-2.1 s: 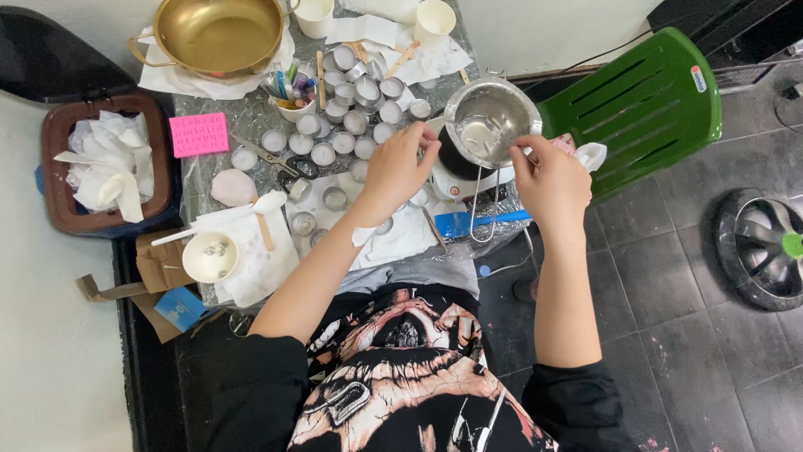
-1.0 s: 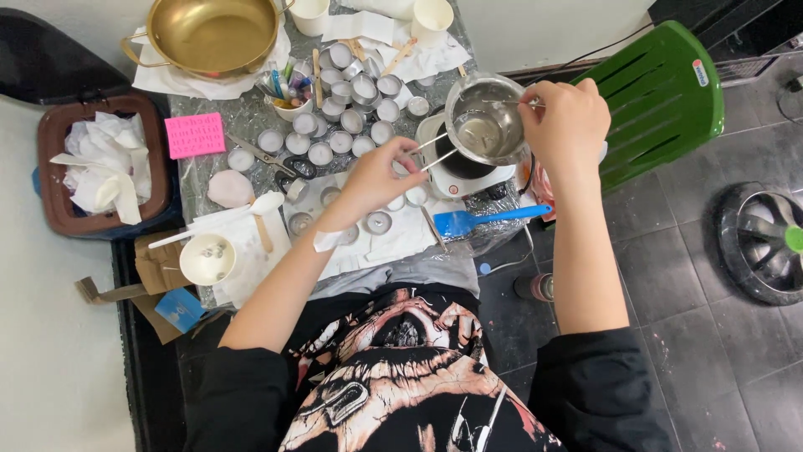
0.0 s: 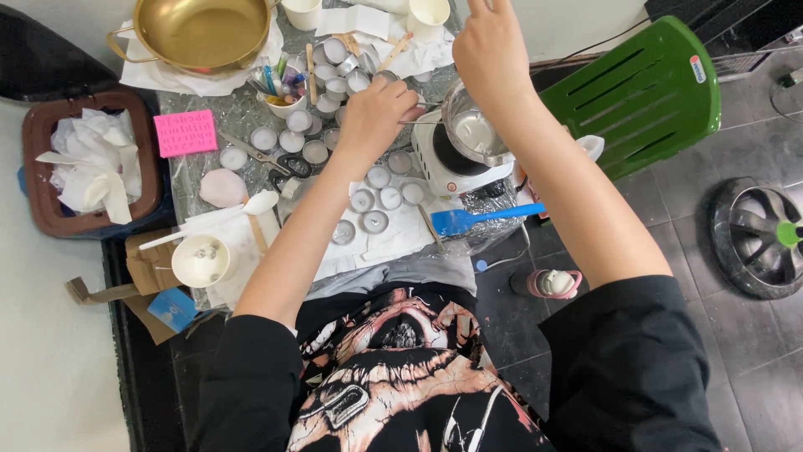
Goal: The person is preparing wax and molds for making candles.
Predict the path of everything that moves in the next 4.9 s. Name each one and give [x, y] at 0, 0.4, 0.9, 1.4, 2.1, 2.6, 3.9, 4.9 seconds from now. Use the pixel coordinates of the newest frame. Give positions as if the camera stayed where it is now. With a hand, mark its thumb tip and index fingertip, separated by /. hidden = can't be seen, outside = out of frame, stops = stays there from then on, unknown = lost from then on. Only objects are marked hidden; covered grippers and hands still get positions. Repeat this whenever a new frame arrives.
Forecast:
steel melting pot with wire handle: [474, 123] [472, 124] [483, 123] [471, 130] [488, 128] [492, 128] [500, 134] [500, 134]
thin metal tool: hidden hidden hidden hidden [518, 127] [543, 115] [544, 106] [548, 114]
left hand: [420, 110]/[408, 108] [421, 107]/[408, 106] [419, 104]/[406, 106] [418, 109]/[412, 106] [425, 133]/[409, 132] [432, 158]/[413, 148] [493, 124]/[494, 111] [496, 125]/[493, 124]
right hand: [476, 54]/[480, 53] [468, 57]/[475, 59] [453, 81]/[460, 79] [460, 101]/[466, 102] [525, 124]/[531, 124] [530, 123]/[554, 118] [534, 108]/[549, 107] [530, 119]/[545, 113]

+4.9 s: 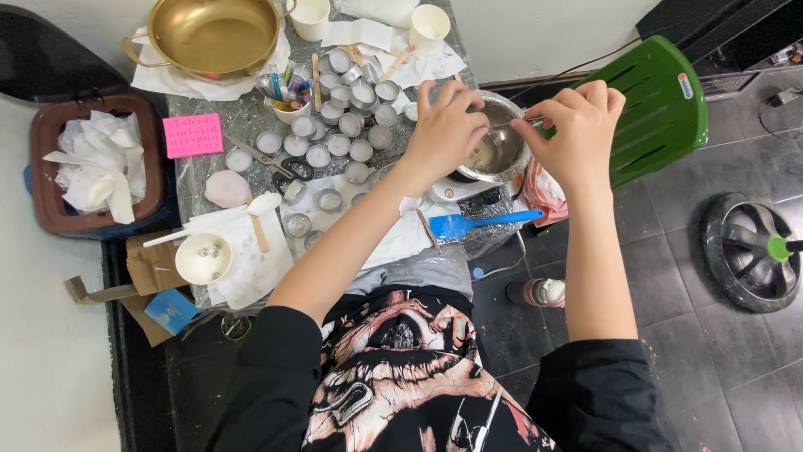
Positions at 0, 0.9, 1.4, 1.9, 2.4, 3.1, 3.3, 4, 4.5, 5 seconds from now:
steel melting pot with wire handle: [494, 138] [494, 138] [494, 138] [494, 138] [494, 138] [494, 138] [494, 138] [472, 151] [472, 155] [466, 159]
thin metal tool: [532, 121] [506, 128] [536, 116] [442, 270] [389, 254] [393, 252] [393, 252] [393, 252] hidden hidden
blue silicone spatula: [486, 221] [486, 221] [486, 221] [486, 221] [486, 221] [488, 228] [484, 227] [555, 227] [588, 180] [513, 152]
left hand: [485, 134]/[483, 132] [470, 145]/[472, 129] [443, 147]/[439, 133] [336, 222]/[336, 210] [373, 255]/[370, 242] [381, 225]/[368, 193] [413, 202]/[395, 156] [401, 185]/[403, 151] [430, 229]/[421, 197] [422, 240]/[424, 213]
right hand: [517, 127]/[531, 121] [524, 123]/[533, 139] [561, 134]/[561, 131] [453, 267]/[449, 262] [416, 250]/[413, 242] [522, 222]/[545, 218] [528, 222]/[515, 229] [587, 222]/[580, 225] [632, 181]/[617, 171] [534, 143]/[529, 140]

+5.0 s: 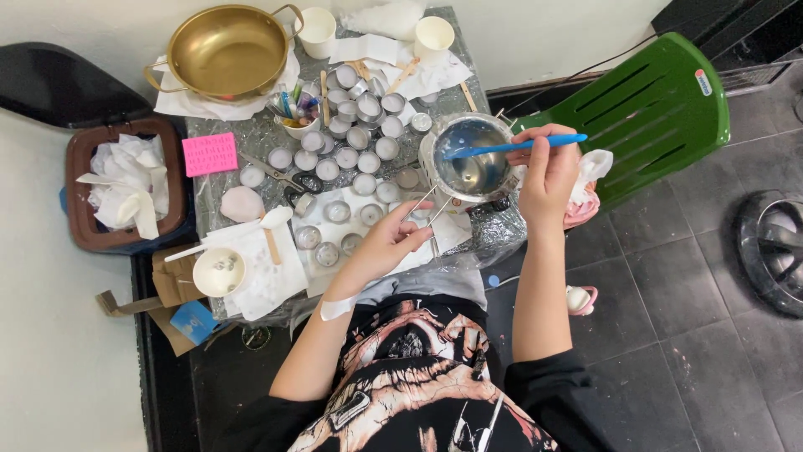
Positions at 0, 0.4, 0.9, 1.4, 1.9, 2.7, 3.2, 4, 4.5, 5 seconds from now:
blue silicone spatula: [517, 146] [512, 155] [505, 150] [513, 151] [537, 166] [526, 174] [503, 169] [518, 163] [515, 166] [522, 172]
left hand: [431, 238]/[434, 211] [430, 233]/[428, 190] [436, 233]/[431, 192] [433, 227]/[428, 189] [432, 227]/[427, 189] [434, 233]/[429, 200] [433, 231]/[431, 204] [435, 234]/[434, 218] stops
right hand: [540, 137]/[536, 134] [538, 146]/[535, 145] [532, 140]/[528, 140] [539, 136]/[533, 140] [562, 150]/[556, 148] [556, 161]/[551, 159] [537, 159]/[533, 160] [533, 152]/[531, 152] [544, 148]/[538, 151] [554, 151]/[544, 154]

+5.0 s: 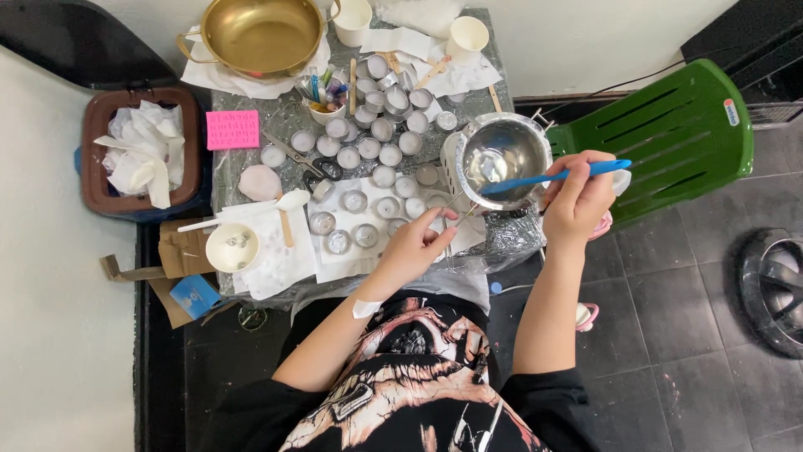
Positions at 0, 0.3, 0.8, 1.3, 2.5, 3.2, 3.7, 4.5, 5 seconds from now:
blue silicone spatula: [552, 177] [559, 180] [559, 176] [546, 169] [546, 175] [544, 207] [551, 210] [549, 212] [551, 216]
left hand: [454, 233]/[453, 218] [455, 233]/[454, 218] [455, 233]/[456, 220] [456, 233]/[457, 222] [458, 235]/[459, 224] [462, 238]/[466, 204] [463, 237]/[468, 208] [468, 237]/[475, 210] [477, 240]/[481, 208]
right hand: [586, 160]/[574, 162] [588, 161]/[577, 165] [579, 163]/[572, 165] [572, 162]/[566, 165] [562, 170]/[563, 170] [553, 233]/[557, 229] [560, 234]/[565, 228] [557, 238]/[562, 229] [565, 251]/[573, 242]

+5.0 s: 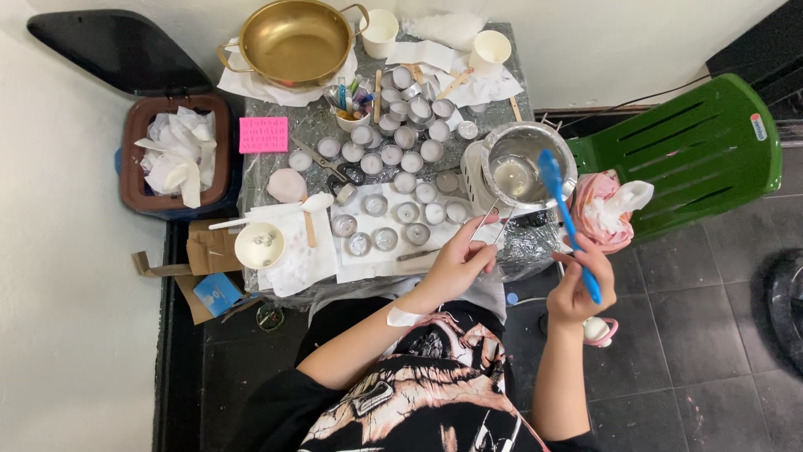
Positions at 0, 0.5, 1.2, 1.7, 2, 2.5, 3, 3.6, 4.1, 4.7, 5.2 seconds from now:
blue silicone spatula: [568, 226] [570, 225] [573, 249] [521, 240] [510, 240] [502, 243] [511, 235] stops
long white plastic spoon: [275, 213] [275, 213] [275, 213] [275, 213] [275, 213] [276, 216] [248, 222] [289, 186] [408, 289] [435, 240] [439, 240]
left hand: [494, 250]/[498, 219] [494, 247]/[499, 218] [462, 219]/[448, 183] [400, 237]/[392, 211] [350, 253]/[348, 235] [335, 228]/[336, 219] [314, 204]/[319, 199] [319, 167]/[313, 166] [443, 224]/[443, 207] [437, 254]/[449, 235] [434, 262]/[445, 219]
right hand: [583, 263]/[591, 253] [587, 257]/[593, 248] [622, 255]/[614, 242] [558, 237]/[575, 234] [557, 238]/[588, 234] [549, 246]/[581, 239] [580, 245]/[621, 246] [579, 248]/[606, 246] [463, 218]/[480, 197] [467, 204]/[471, 202] [473, 216]/[480, 205]

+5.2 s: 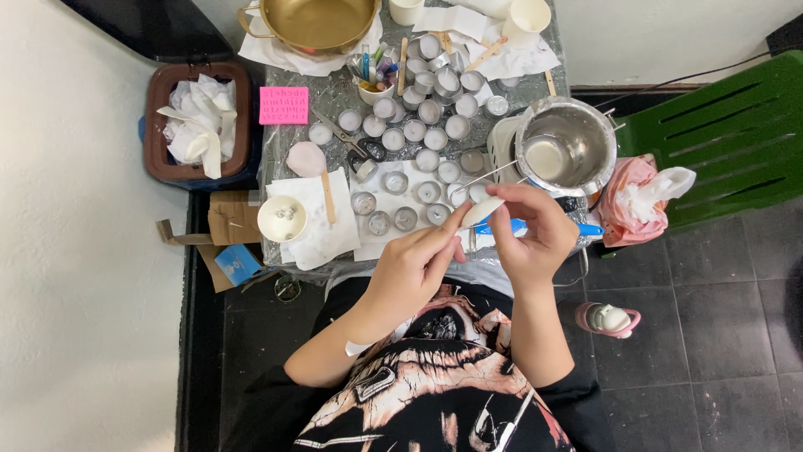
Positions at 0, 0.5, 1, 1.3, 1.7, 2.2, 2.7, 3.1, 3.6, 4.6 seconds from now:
long white plastic spoon: [462, 226] [469, 243] [466, 238] [474, 239] [476, 236] [452, 254] [470, 215] [464, 211] [465, 219] [404, 205]
left hand: [453, 247]/[468, 202] [461, 257]/[481, 218] [462, 250]/[481, 220] [470, 250]/[491, 221] [468, 248]/[489, 237] [469, 224]/[489, 221] [473, 221]/[478, 188] [467, 216]/[466, 197] [466, 224]/[467, 207] [409, 195]/[418, 190]
right hand: [498, 199]/[507, 187] [513, 220]/[516, 218] [511, 206]/[504, 202] [514, 204]/[511, 202] [512, 210]/[511, 203] [546, 170]/[550, 163] [567, 152]/[571, 150] [483, 212]/[488, 183] [481, 216]/[500, 189] [448, 245]/[442, 232]

